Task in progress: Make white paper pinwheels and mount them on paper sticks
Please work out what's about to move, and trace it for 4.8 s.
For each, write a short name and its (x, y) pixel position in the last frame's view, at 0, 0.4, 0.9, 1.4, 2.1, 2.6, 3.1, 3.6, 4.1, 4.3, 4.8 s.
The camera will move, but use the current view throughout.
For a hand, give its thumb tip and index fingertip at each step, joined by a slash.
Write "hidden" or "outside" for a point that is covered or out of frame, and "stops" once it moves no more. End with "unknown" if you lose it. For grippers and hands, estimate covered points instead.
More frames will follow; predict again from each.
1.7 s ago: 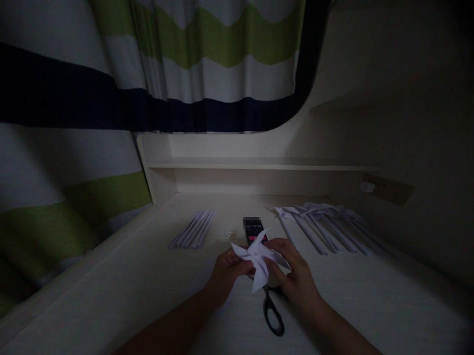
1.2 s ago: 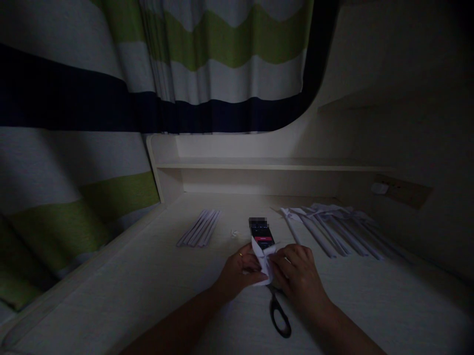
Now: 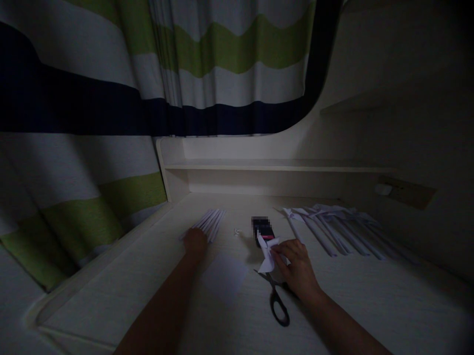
white paper pinwheel head: (267, 252) (266, 253) (288, 240) (286, 240) (277, 246) (277, 249) (273, 248) (269, 249) (243, 225) (234, 219) (241, 208)
rolled white paper stick: (210, 221) (210, 215) (228, 211) (237, 255) (244, 283) (246, 283) (247, 288) (249, 296) (247, 281) (246, 270) (260, 250)
left hand: (206, 235)/(202, 234) (205, 233)/(202, 234) (231, 235)/(230, 229) (239, 229)/(248, 237) (259, 247)/(267, 252) (261, 248)/(268, 255) (265, 252)/(268, 258) (268, 254)/(269, 262) (244, 242)/(246, 240) (238, 236)/(239, 231) (242, 236)/(246, 229)
right hand: (275, 253)/(272, 251) (275, 253)/(271, 251) (290, 238)/(290, 238) (289, 239)/(289, 239) (280, 246)/(281, 247) (279, 247)/(279, 250) (280, 249)/(277, 252) (278, 252)/(274, 252) (268, 264)/(270, 277) (248, 285)/(257, 292) (264, 266)/(267, 270)

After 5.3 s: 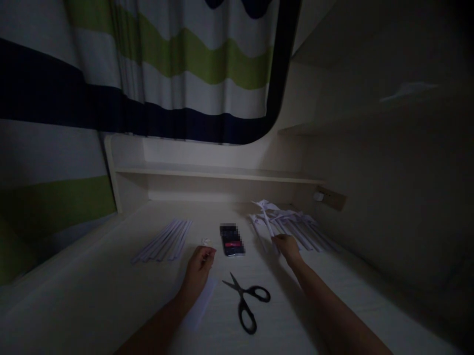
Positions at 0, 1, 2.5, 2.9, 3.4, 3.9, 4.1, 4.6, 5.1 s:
white paper pinwheel head: (263, 210) (259, 217) (254, 219) stops
rolled white paper stick: (272, 234) (264, 239) stops
white paper square: (199, 304) (199, 304) (190, 301) (196, 296) (202, 265) (222, 257) (224, 266) (225, 273) (226, 269)
left hand: (215, 254)/(216, 253) (217, 255)/(218, 257) (192, 292)/(196, 271) (192, 289)/(195, 271) (198, 248)/(195, 250) (227, 262)/(222, 263) (230, 274)/(222, 264) (230, 281)/(220, 263) (230, 280)/(222, 262)
right hand: (272, 237)/(273, 238) (272, 242)/(274, 241) (217, 310)/(210, 296) (216, 316)/(209, 304) (228, 277)/(225, 263) (225, 280)/(218, 267) (227, 278)/(221, 265) (227, 286)/(225, 279) (226, 289)/(228, 279)

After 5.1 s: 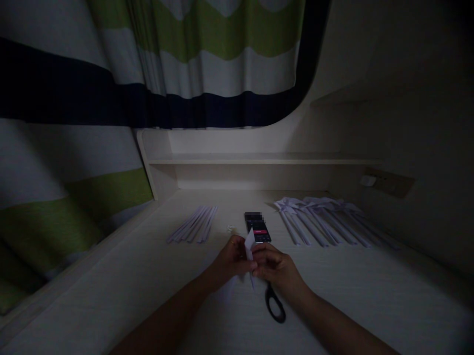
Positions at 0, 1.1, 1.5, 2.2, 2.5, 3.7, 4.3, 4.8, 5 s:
white paper square: (250, 254) (262, 258) (260, 249) (259, 251) (258, 250) (278, 238) (269, 261) (257, 253) (253, 247)
white paper square: hidden (252, 262) (251, 259) (250, 250) (249, 248) (228, 267) (228, 283) stops
left hand: (255, 266)/(246, 248) (252, 256)/(252, 253) (252, 252)/(252, 251) (257, 258)/(252, 255) (254, 256)/(255, 255) (215, 245)/(207, 244) (223, 232)/(224, 243) (246, 248)/(251, 254) (246, 250)/(249, 250)
right hand: (251, 274)/(252, 264) (259, 258)/(256, 261) (256, 259)/(256, 262) (255, 265)/(262, 266) (254, 270)/(262, 265) (293, 227)/(292, 235) (273, 255)/(265, 251) (282, 269)/(269, 257) (277, 260)/(265, 252)

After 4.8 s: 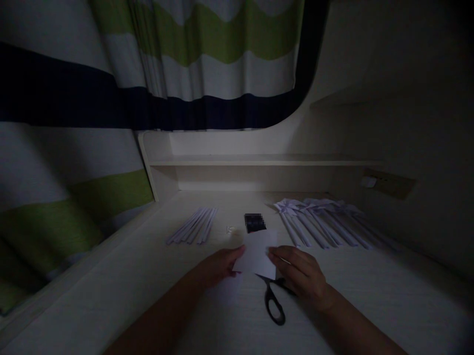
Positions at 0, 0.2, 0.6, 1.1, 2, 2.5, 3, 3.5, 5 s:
white paper square: (256, 254) (252, 248) (237, 234) (243, 234) (238, 231) (243, 237) (239, 225) (228, 223) (231, 225)
black-handled scissors: (271, 288) (271, 288) (271, 287) (269, 255) (245, 269) (252, 276) (267, 246) (256, 265) (255, 267)
left hand: (245, 249)/(251, 255) (245, 251)/(249, 251) (235, 240)/(235, 240) (242, 242)/(245, 239) (242, 239)/(243, 244) (245, 243)/(255, 248) (234, 234)/(235, 238) (238, 238)/(238, 243) (240, 241)/(241, 247)
right hand: (280, 270)/(267, 258) (276, 261)/(264, 254) (282, 291)/(276, 283) (271, 260)/(273, 253) (253, 275)/(251, 266) (248, 286)/(251, 266) (264, 247)/(259, 246) (248, 273)/(250, 266) (247, 275)/(249, 267)

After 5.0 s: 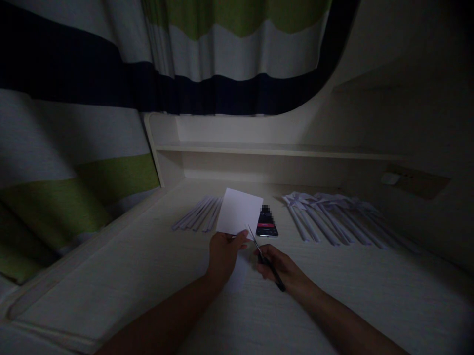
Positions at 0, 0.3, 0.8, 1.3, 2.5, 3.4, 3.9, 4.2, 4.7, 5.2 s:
white paper square: (239, 214) (239, 214) (239, 214) (238, 213) (228, 208) (275, 228) (230, 210) (237, 214) stops
black-handled scissors: (264, 258) (265, 259) (264, 258) (264, 256) (262, 260) (313, 233) (272, 257) (268, 260) stops
left hand: (249, 231)/(249, 237) (249, 231)/(248, 236) (249, 231)/(248, 235) (248, 230)/(249, 236) (233, 221)/(233, 227) (275, 257)/(276, 251) (243, 224)/(247, 233) (249, 228)/(252, 242) (252, 231)/(257, 243) (252, 231)/(257, 244)
right hand: (255, 266)/(256, 258) (255, 265)/(256, 258) (255, 265)/(257, 258) (256, 265)/(259, 259) (255, 267)/(257, 259) (293, 235)/(302, 228) (260, 263)/(263, 254) (256, 268)/(259, 263) stops

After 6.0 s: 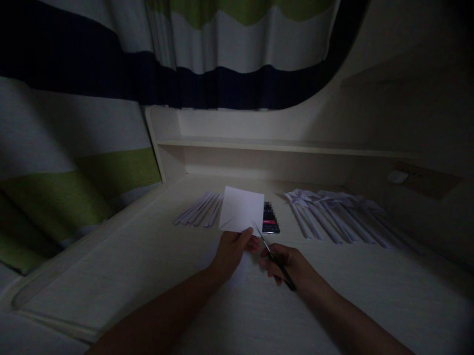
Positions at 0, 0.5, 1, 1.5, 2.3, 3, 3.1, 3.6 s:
white paper square: (242, 211) (244, 211) (249, 212) (249, 213) (249, 216) (270, 250) (271, 252) (273, 228)
black-handled scissors: (273, 255) (274, 254) (275, 255) (275, 254) (276, 254) (307, 229) (302, 233) (312, 228)
left hand: (254, 229)/(259, 242) (255, 230)/(260, 243) (259, 233)/(263, 248) (260, 233)/(264, 249) (251, 226)/(252, 226) (261, 250)/(264, 237) (263, 253)/(267, 243) (279, 254)/(283, 256)
right hand: (259, 261)/(262, 260) (261, 260)/(265, 260) (262, 262)/(263, 258) (262, 259)/(266, 260) (261, 259)/(267, 261) (296, 226)/(288, 225) (287, 241)/(286, 230) (294, 232)/(298, 224)

